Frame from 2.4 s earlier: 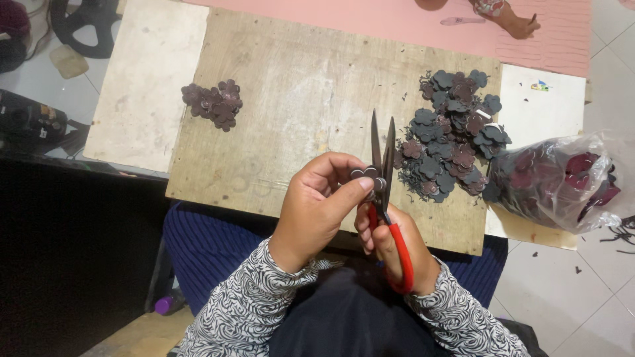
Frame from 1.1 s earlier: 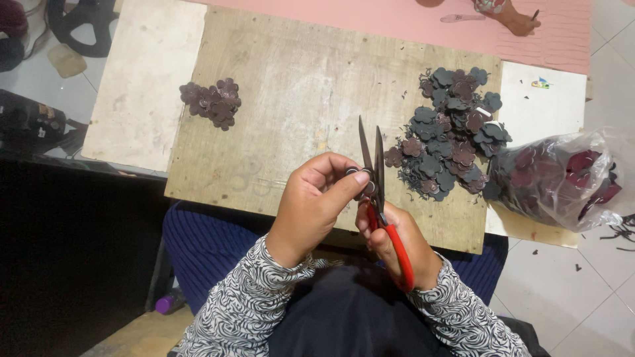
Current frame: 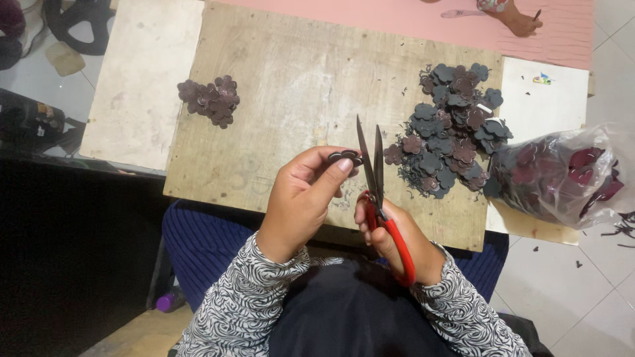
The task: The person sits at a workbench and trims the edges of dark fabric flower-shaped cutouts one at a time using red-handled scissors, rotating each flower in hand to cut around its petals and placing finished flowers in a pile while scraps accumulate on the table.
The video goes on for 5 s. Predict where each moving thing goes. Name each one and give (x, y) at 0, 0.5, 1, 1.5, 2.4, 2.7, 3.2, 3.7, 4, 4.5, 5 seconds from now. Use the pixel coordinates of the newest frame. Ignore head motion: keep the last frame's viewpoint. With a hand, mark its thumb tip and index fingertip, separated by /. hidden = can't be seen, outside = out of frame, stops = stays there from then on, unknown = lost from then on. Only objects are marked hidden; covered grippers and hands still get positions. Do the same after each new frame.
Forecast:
dark brown flower cutout: (345, 161) (348, 167) (356, 174) (367, 187) (369, 182) (367, 182) (358, 179) (352, 167) (348, 167) (346, 161) (361, 179)
left hand: (347, 164)/(356, 157) (351, 172)/(346, 160) (352, 176)/(351, 166) (363, 181)/(357, 181) (363, 177)/(359, 180) (362, 178)/(356, 177) (352, 174)/(347, 169) (347, 168)/(352, 159) (354, 171)/(352, 160) (343, 171)/(349, 143) (357, 178)/(353, 173)
right hand: (378, 234)/(357, 221) (377, 239)/(352, 221) (378, 239)/(350, 209) (381, 239)/(353, 220) (377, 229)/(357, 221) (378, 229)/(362, 226) (375, 226)/(367, 231) (385, 230)/(355, 197) (382, 229)/(355, 208) (380, 233)/(356, 216) (374, 240)/(351, 220)

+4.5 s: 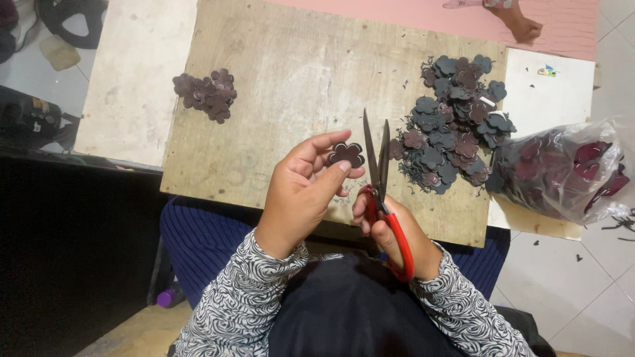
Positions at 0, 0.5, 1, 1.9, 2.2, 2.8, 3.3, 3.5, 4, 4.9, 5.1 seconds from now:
red-handled scissors: (381, 198) (377, 203) (379, 205) (381, 200) (398, 189) (428, 186) (380, 207) stops
dark brown flower cutout: (346, 157) (361, 175) (367, 184) (366, 179) (362, 173) (378, 190) (368, 185) (367, 185) (368, 183) (359, 178) (355, 178)
left hand: (343, 166)/(349, 138) (358, 173)/(353, 168) (366, 181)/(357, 180) (362, 175)/(357, 169) (362, 178)/(365, 157) (371, 187)/(373, 180) (360, 177)/(362, 172) (361, 177)/(364, 172) (362, 176)/(361, 173) (357, 175)/(352, 155) (356, 175)/(347, 152)
right hand: (380, 229)/(356, 211) (375, 237)/(352, 216) (380, 236)/(351, 210) (380, 221)/(360, 218) (383, 212)/(369, 200) (389, 200)/(384, 196) (369, 244)/(353, 215) (365, 242)/(354, 212) (375, 230)/(360, 222) (376, 232)/(358, 222) (377, 237)/(359, 222)

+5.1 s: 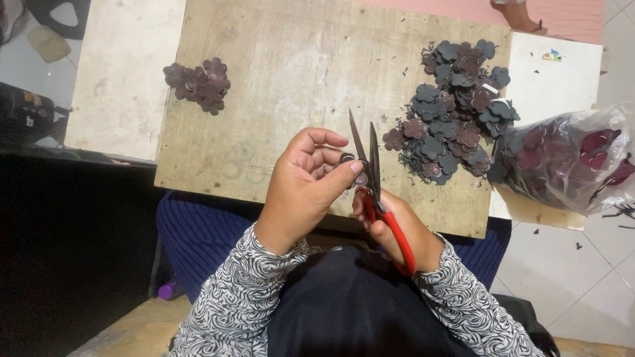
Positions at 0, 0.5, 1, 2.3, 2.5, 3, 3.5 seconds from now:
dark brown flower cutout: (354, 170) (349, 168) (348, 168) (337, 156) (342, 154) (349, 154) (356, 154)
right hand: (376, 230)/(358, 214) (373, 222)/(360, 216) (373, 218)/(367, 218) (378, 222)/(356, 210) (371, 227)/(349, 210) (367, 227)/(347, 197) (369, 223)/(351, 201)

